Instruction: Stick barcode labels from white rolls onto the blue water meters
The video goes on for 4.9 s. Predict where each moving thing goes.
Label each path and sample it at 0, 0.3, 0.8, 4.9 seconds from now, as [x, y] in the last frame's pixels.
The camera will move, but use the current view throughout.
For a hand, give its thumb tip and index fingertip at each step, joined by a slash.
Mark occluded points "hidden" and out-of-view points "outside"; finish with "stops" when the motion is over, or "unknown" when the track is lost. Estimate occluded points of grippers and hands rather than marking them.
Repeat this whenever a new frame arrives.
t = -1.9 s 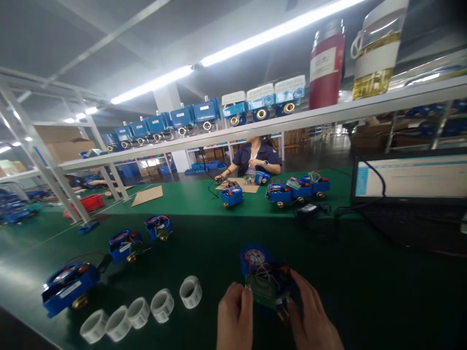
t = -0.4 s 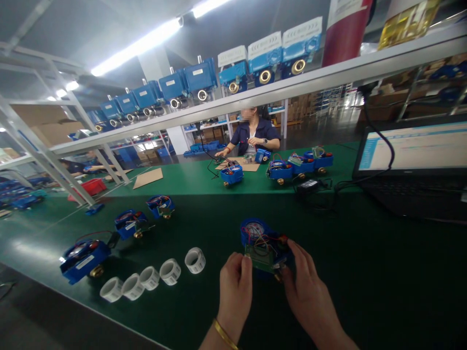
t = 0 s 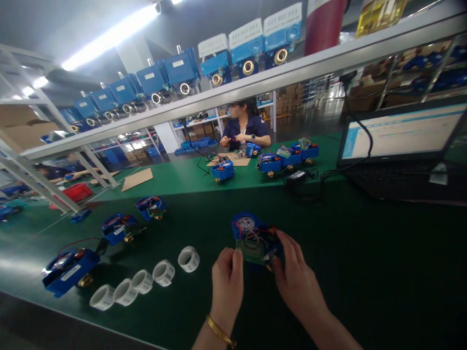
blue water meter with circuit board: [255, 239] [255, 240] [255, 239] [114, 259]
right hand: [279, 256]/[278, 233] [279, 255]/[277, 232] [279, 256]/[277, 232] [224, 172]/[224, 175]

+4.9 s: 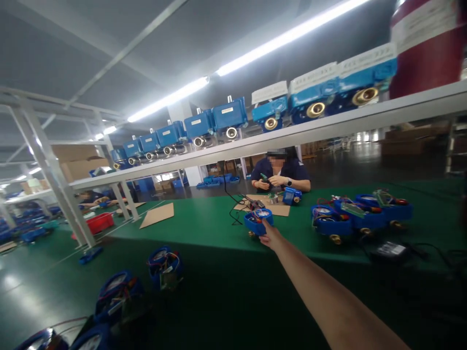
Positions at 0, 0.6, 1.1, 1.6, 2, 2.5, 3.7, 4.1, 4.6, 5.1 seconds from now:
blue water meter with circuit board: [258, 222] [291, 301] hidden hidden hidden hidden hidden hidden hidden hidden
right hand: [263, 223]/[262, 227] [310, 283]/[307, 292] outside outside outside outside outside outside outside unknown

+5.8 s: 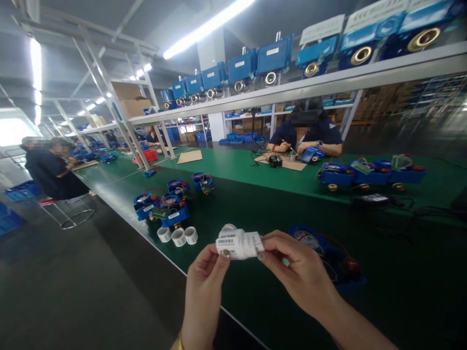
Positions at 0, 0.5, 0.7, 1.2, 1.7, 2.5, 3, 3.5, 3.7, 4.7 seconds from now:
white barcode label roll: [233, 244] [233, 244] [234, 244] [234, 244] [237, 245] [242, 255] [248, 259] [244, 264] [240, 257] [242, 255]
left hand: [229, 253]/[230, 249] [230, 253]/[229, 247] [231, 254]/[230, 246] [227, 256]/[228, 246] [231, 258]/[232, 249] [238, 262]/[243, 257] [246, 266]/[250, 264] [241, 263]/[246, 264] [241, 258]/[243, 259] [242, 251]/[251, 250]
right hand: [263, 251]/[260, 258] [262, 252]/[261, 254] [266, 248]/[266, 256] [274, 246]/[271, 253] [272, 248]/[274, 245] [268, 254]/[258, 243] [268, 251]/[265, 244] unknown

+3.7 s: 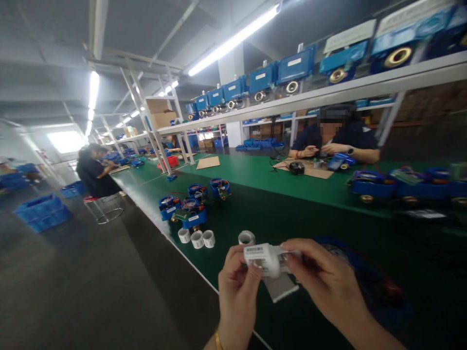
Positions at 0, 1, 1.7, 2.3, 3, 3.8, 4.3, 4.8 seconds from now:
white barcode label roll: [263, 260] [265, 259] [262, 253] [257, 255] [257, 251] [254, 253] [247, 244] [238, 244]
left hand: [263, 261]/[265, 263] [264, 255]/[272, 256] [258, 253]/[264, 251] [252, 255]/[258, 254] [249, 262]/[254, 253] [256, 260]/[259, 250] [254, 254]/[252, 245] [245, 252]/[242, 242]
right hand: [292, 257]/[285, 253] [288, 256]/[278, 247] [288, 252]/[286, 256] [284, 255]/[284, 258] [281, 251]/[279, 256] [279, 254]/[276, 258] [280, 252]/[278, 252] [282, 250]/[285, 251]

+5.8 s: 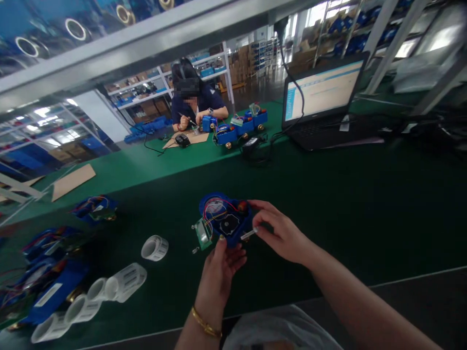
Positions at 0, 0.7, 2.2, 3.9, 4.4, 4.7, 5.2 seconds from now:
blue water meter with circuit board: [226, 220] [225, 212] [226, 214] [225, 226] [217, 220] [222, 225] [225, 223]
small white barcode label: [249, 234] [242, 222] [240, 228] hidden hidden hidden [241, 232]
left hand: [223, 237]/[233, 241] [216, 226]/[228, 229] [221, 225]/[229, 228] [191, 233]/[194, 241] [197, 235]/[197, 239] [193, 236]/[195, 246] [192, 233]/[195, 243]
right hand: [259, 227]/[257, 231] [251, 219]/[250, 221] [242, 221]/[247, 215] unknown

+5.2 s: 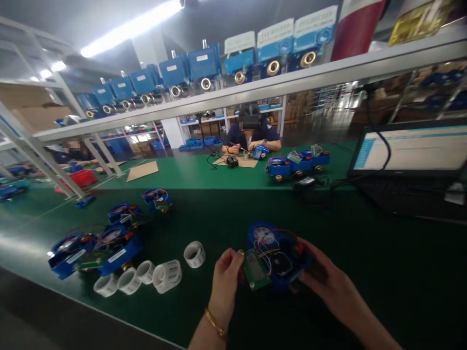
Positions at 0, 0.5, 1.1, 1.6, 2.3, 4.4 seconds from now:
blue water meter with circuit board: [276, 257] [277, 256] [280, 256] [280, 257] [280, 256] [157, 222]

